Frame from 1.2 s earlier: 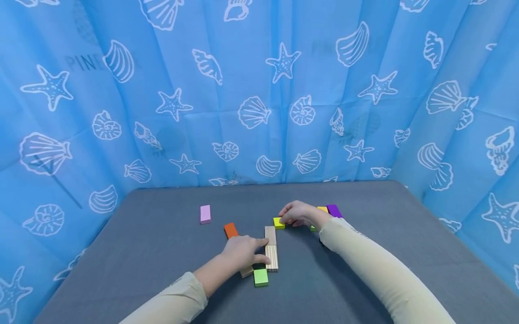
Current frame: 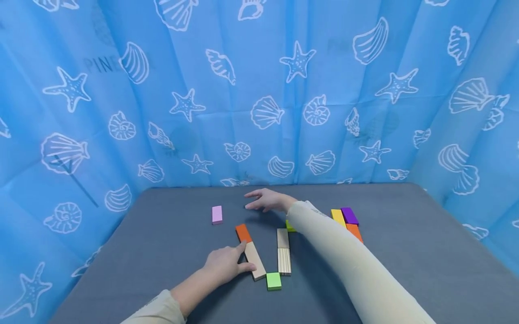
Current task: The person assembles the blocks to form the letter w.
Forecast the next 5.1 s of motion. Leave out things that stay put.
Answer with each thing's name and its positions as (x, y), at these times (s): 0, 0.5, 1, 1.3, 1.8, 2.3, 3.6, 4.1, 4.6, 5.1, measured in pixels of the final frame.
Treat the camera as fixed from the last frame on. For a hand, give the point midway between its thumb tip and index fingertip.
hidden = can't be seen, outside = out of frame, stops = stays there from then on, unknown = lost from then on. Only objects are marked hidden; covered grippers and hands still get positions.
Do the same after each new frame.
pink rectangular block: (217, 214) (217, 214) (217, 215) (226, 211) (237, 211) (240, 210) (291, 212) (306, 240) (310, 248) (306, 241)
left hand: (256, 257) (257, 256) (257, 256) (256, 256) (256, 256) (257, 256) (290, 253) stops
right hand: (250, 202) (227, 209) (222, 210) (229, 207) (241, 211) (242, 211) (293, 207) (307, 234) (314, 250) (311, 244)

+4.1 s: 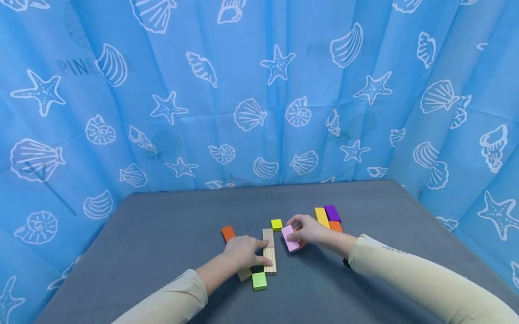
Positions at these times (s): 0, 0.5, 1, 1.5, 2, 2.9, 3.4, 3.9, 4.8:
purple rectangular block: (332, 213) (332, 213) (332, 213) (332, 213) (332, 213) (332, 213) (332, 212) (338, 212) (322, 232)
right hand: (292, 232) (299, 247) (296, 242) (295, 240) (318, 227) (332, 213) (335, 212) (339, 210) (325, 226)

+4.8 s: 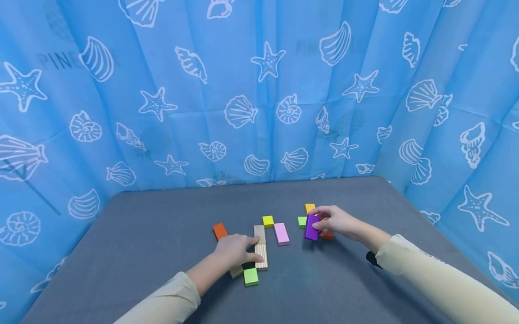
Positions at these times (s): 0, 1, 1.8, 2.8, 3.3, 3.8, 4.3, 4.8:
purple rectangular block: (312, 228) (294, 259) (287, 254) stops
green square block: (302, 221) (302, 221) (302, 221) (302, 221) (303, 222) (305, 235) (307, 267) (305, 270)
left hand: (267, 251) (267, 250) (267, 250) (267, 250) (277, 245) (291, 243) stops
right hand: (315, 222) (297, 261) (291, 258) (307, 224) (309, 224) (310, 239) (314, 270) (310, 269)

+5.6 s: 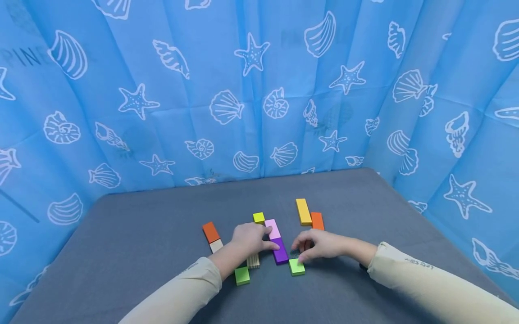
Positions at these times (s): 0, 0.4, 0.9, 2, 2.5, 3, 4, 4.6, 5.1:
long yellow block: (303, 212) (303, 212) (303, 211) (305, 238) (305, 239) stops
right hand: (301, 254) (306, 209) (305, 207) (305, 227) (305, 232) (305, 234) (305, 230) (323, 220) (321, 213)

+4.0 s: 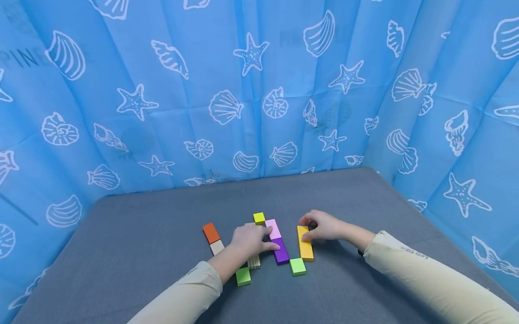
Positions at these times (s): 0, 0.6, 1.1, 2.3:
orange rectangular block: hidden (322, 221) (320, 218) (301, 216)
right hand: (306, 230) (324, 219) (321, 213) (306, 213)

